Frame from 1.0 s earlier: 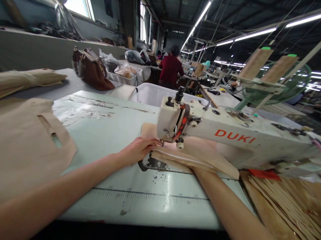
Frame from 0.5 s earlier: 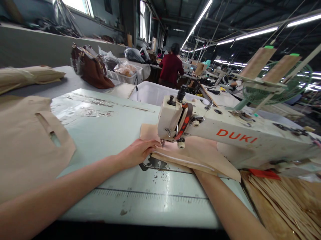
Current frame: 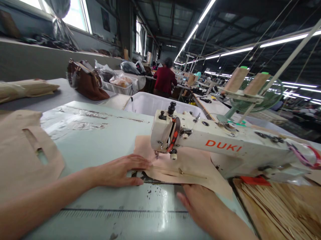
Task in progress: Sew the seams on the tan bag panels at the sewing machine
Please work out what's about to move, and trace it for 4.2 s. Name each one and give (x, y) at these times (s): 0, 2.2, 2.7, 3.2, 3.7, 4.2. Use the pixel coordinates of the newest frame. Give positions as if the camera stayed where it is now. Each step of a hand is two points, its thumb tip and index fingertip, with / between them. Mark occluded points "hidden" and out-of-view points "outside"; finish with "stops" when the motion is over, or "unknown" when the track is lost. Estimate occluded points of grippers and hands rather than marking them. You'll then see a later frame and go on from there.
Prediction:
tan bag panel with sewn-in zipper: (185, 167) (183, 158) (183, 159) (185, 158) stops
left hand: (143, 183)/(153, 168) (149, 181)/(158, 161) (150, 182)/(160, 162) (150, 181)/(161, 165) (148, 179)/(160, 163) (149, 178)/(162, 161)

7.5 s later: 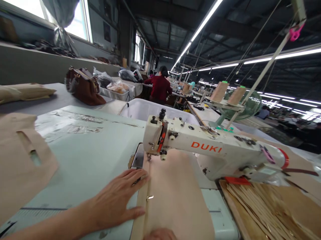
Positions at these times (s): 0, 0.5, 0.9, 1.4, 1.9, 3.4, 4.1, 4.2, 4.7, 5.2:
tan bag panel with sewn-in zipper: (173, 197) (170, 185) (170, 181) (174, 179) (172, 174) (172, 168) (173, 165) (173, 166) (166, 176) (165, 182)
left hand: (141, 210)/(152, 179) (139, 201)/(151, 170) (140, 193)/(151, 167) (134, 214)/(147, 195) (136, 201)/(150, 187) (140, 184)/(154, 169) (143, 178)/(155, 162) (143, 178)/(155, 163) (144, 178)/(154, 165) (142, 178)/(153, 165)

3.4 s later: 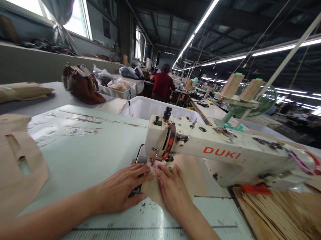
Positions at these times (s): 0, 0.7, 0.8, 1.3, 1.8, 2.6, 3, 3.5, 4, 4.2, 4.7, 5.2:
tan bag panel with sewn-in zipper: (180, 175) (180, 171) (180, 172) (173, 184) (171, 190) (176, 206) (181, 198) (182, 195) (179, 200) (179, 204) (162, 221) outside
left hand: (143, 195)/(159, 177) (147, 187)/(159, 168) (147, 187)/(159, 169) (148, 187)/(159, 171) (145, 187)/(158, 172) (141, 192)/(153, 173) (142, 190)/(153, 172) (143, 188)/(157, 170) (144, 187)/(156, 170) (143, 187)/(156, 171) (123, 213)/(140, 189) (73, 196)/(91, 168)

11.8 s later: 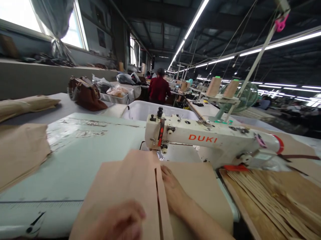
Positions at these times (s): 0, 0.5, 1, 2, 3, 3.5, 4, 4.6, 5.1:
tan bag panel with slot: (125, 197) (124, 200) (126, 188) (119, 192) (120, 181) (124, 171) (125, 176) (117, 209) (103, 230)
rectangular tan lining piece: (196, 197) (195, 196) (191, 188) (189, 191) (187, 186) (187, 178) (188, 182) (192, 194) (190, 193)
tan zipper strip: (159, 197) (153, 198) (154, 188) (149, 192) (150, 190) (152, 183) (152, 185) (152, 189) (151, 194)
left hand: (138, 216)/(136, 223) (147, 199)/(152, 178) (151, 161)/(153, 161) (146, 179)/(152, 164) (147, 182)/(153, 164) (148, 179)/(153, 160) (150, 176)/(156, 159) outside/(148, 233) (128, 224)/(140, 200)
right hand: (153, 188)/(146, 176) (154, 190)/(146, 177) (154, 187)/(145, 175) (153, 185)/(147, 170) (156, 171)/(151, 163) (158, 168)/(152, 159) (158, 165)/(152, 158) outside (152, 227)/(145, 221)

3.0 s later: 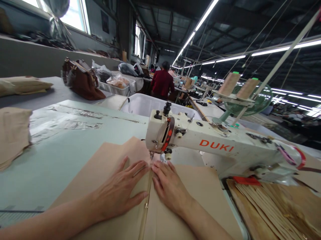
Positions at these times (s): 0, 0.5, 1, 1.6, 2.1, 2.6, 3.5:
tan bag panel with slot: (110, 193) (118, 179) (118, 185) outside hidden outside outside
rectangular tan lining piece: (193, 201) (192, 189) (194, 194) (200, 215) (196, 209) (194, 209) (197, 206)
tan zipper strip: (147, 202) (150, 192) (150, 194) (150, 203) (148, 207) (147, 211) (149, 203)
left hand: (145, 190)/(153, 169) (146, 186)/(153, 163) (148, 182)/(156, 162) outside outside/(135, 229) outside/(136, 234) outside
right hand: (156, 177)/(150, 167) (158, 173)/(152, 162) (158, 169)/(152, 160) outside outside outside outside

